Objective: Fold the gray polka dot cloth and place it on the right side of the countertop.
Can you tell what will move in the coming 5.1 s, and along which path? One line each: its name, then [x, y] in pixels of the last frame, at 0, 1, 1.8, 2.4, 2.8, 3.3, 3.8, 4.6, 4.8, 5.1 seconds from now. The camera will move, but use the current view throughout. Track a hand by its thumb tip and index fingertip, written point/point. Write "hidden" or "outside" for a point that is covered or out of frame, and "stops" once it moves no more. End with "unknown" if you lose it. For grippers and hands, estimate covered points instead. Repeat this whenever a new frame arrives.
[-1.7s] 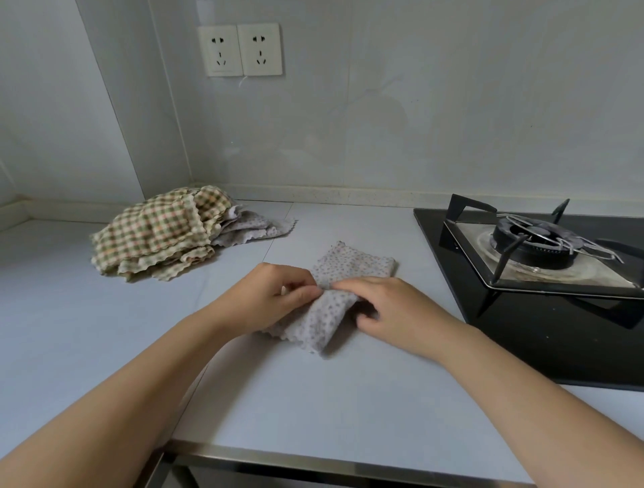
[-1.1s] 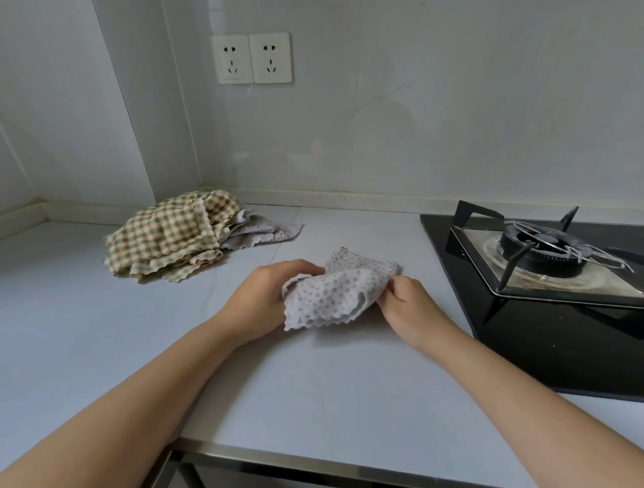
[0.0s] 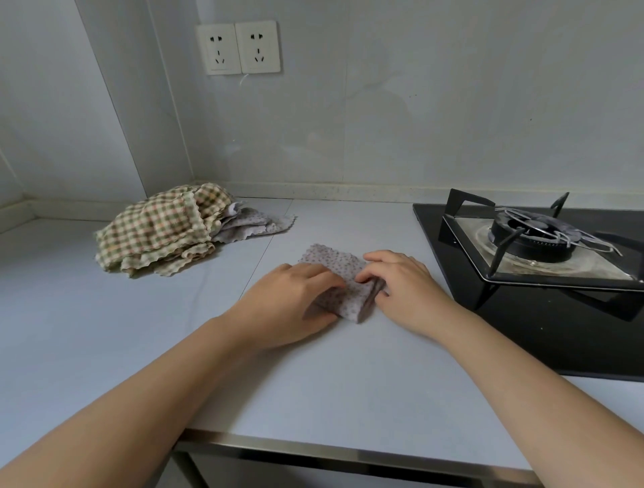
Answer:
gray polka dot cloth: [340, 282] [350, 265] [341, 266] [348, 278] [370, 298] [358, 286] [555, 0] outside outside outside
left hand: [329, 307]/[343, 285] [327, 267]/[327, 261] [325, 257]/[309, 258] [324, 276]/[302, 262] [332, 304]/[318, 300] [323, 291]/[322, 288] outside/[493, 18] outside outside outside
right hand: [384, 288]/[352, 274] [368, 257]/[374, 240] [371, 251]/[376, 248] [374, 247]/[382, 244] [374, 241]/[378, 240] [378, 238]/[381, 236] outside outside outside outside

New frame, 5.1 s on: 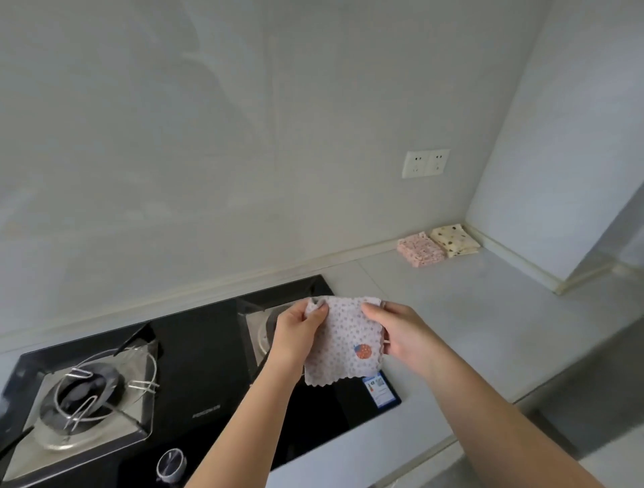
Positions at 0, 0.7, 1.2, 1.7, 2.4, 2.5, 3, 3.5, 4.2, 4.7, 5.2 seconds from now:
gray polka dot cloth: [343, 339] [439, 293] [434, 306] [399, 272] [388, 258] [389, 258] [390, 261] [390, 261] hidden hidden hidden
left hand: [325, 302]/[333, 307] [411, 268]/[415, 280] [433, 306]/[416, 296] [405, 273]/[389, 264] [389, 263]/[377, 251] [389, 262]/[375, 251] [398, 298]/[381, 289] [296, 434]/[284, 408] outside outside outside
right hand: [360, 304]/[354, 308] [450, 275]/[450, 285] [447, 315]/[440, 312] [405, 275]/[398, 260] [393, 259]/[388, 246] [397, 263]/[391, 247] [409, 292]/[404, 271] [331, 409]/[323, 370] [8, 443]/outside outside outside

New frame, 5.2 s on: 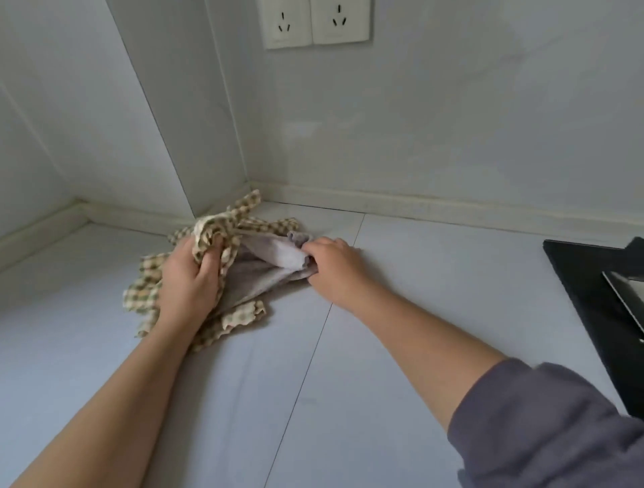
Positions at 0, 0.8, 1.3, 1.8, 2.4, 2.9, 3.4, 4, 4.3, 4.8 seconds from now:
gray polka dot cloth: hidden hidden hidden [365, 396] [415, 358] [438, 357] [408, 424] [422, 409] [416, 414] [418, 398]
bunch of gray polka dot cloths: [267, 262] [403, 376] [400, 451] [458, 441] [444, 404] [446, 455] hidden hidden hidden hidden
bunch of green and brown checked cloths: [196, 277] [195, 340] [145, 390] [199, 338] [160, 353] [130, 373] stops
left hand: [217, 234]/[219, 238] [310, 352]/[315, 310] [255, 249]/[256, 250] [298, 320]/[308, 282] [320, 303]/[306, 286] [423, 379]/[409, 356] [417, 484]/[413, 383] [348, 359]/[316, 352] [337, 320]/[319, 326] [315, 326]/[320, 308]
right hand: [311, 267]/[302, 258] [443, 393]/[432, 345] [459, 374]/[443, 337] [448, 414]/[391, 371] [477, 370]/[479, 351] [508, 373]/[487, 332] [473, 382]/[444, 359] [545, 358]/[538, 372] [485, 383]/[502, 328] [550, 357]/[543, 321]

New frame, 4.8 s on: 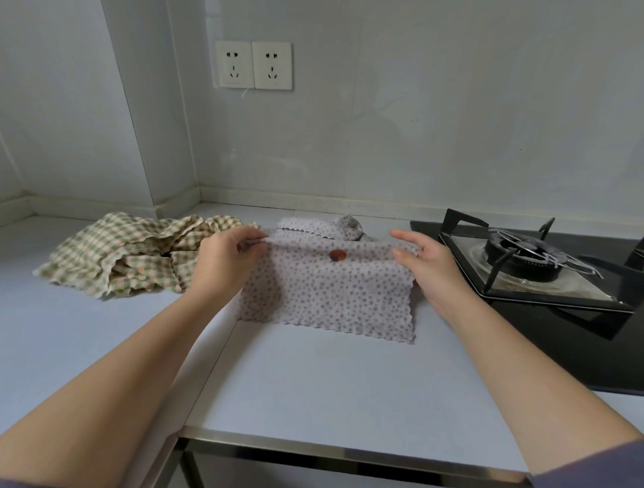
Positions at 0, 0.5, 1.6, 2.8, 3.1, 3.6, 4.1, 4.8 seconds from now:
gray polka dot cloth: [327, 285] [325, 274] [312, 321] [307, 315] [304, 310] [307, 307] [326, 287] [315, 298]
left hand: [261, 243]/[264, 233] [258, 230]/[256, 233] [279, 301]/[274, 291] [248, 286]/[244, 284] [244, 286]/[239, 281] [243, 275]/[237, 274] [257, 262]/[252, 255] [257, 270]/[256, 264]
right hand: [393, 250]/[388, 231] [390, 252]/[391, 247] [349, 301]/[344, 293] [352, 292]/[359, 294] [352, 279]/[358, 282] [358, 283]/[371, 283] [383, 248]/[397, 253] [365, 293]/[366, 287]

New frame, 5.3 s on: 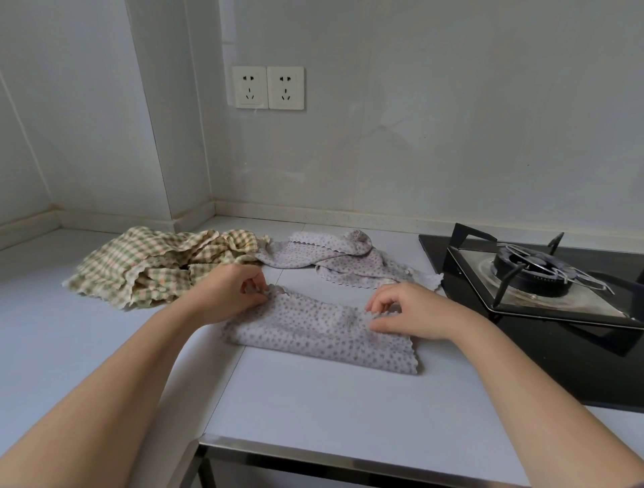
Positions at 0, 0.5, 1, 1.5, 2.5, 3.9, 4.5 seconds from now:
gray polka dot cloth: [322, 330] [323, 298] [315, 303] [305, 312] [304, 306] [321, 325] [317, 320]
left hand: [264, 297]/[264, 293] [254, 254]/[252, 252] [260, 263]/[257, 267] [263, 289]/[263, 288] [262, 292]/[262, 292] [262, 288]/[263, 285] [259, 274]/[266, 271]
right hand: [365, 324]/[373, 322] [377, 293]/[384, 296] [370, 288]/[379, 290] [356, 315]/[367, 317] [356, 320]/[367, 318] [381, 311]/[384, 312] [368, 313]/[378, 311]

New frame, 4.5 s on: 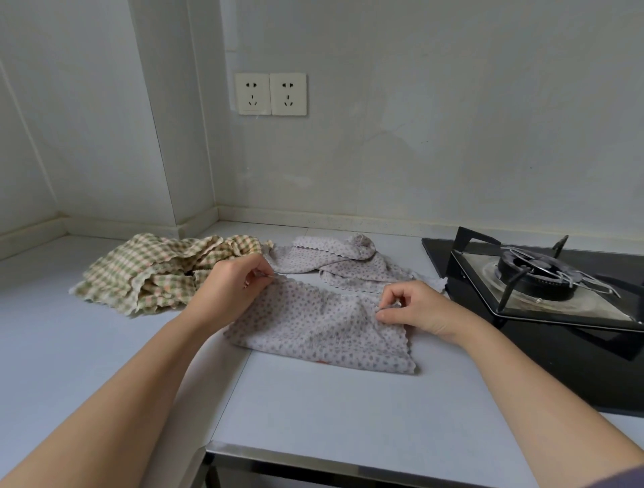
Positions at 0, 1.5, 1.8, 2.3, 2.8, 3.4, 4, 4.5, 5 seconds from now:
gray polka dot cloth: [322, 326] [344, 286] [341, 307] [336, 331] [372, 393] [396, 453] [395, 377] [402, 372] [422, 240]
left hand: [264, 280]/[271, 278] [265, 250]/[262, 238] [268, 268]/[269, 261] [323, 318]/[315, 291] [328, 387]/[337, 363] outside/[367, 417] [339, 349]/[339, 363] [411, 412]/[393, 400] [422, 220]/[411, 219]
right hand: [373, 319]/[382, 317] [411, 257]/[423, 236] [405, 272]/[406, 262] [343, 327]/[349, 295] [383, 407]/[362, 352] [448, 477]/[389, 420] [424, 352]/[434, 373] [459, 371]/[410, 331] [438, 238]/[439, 235]

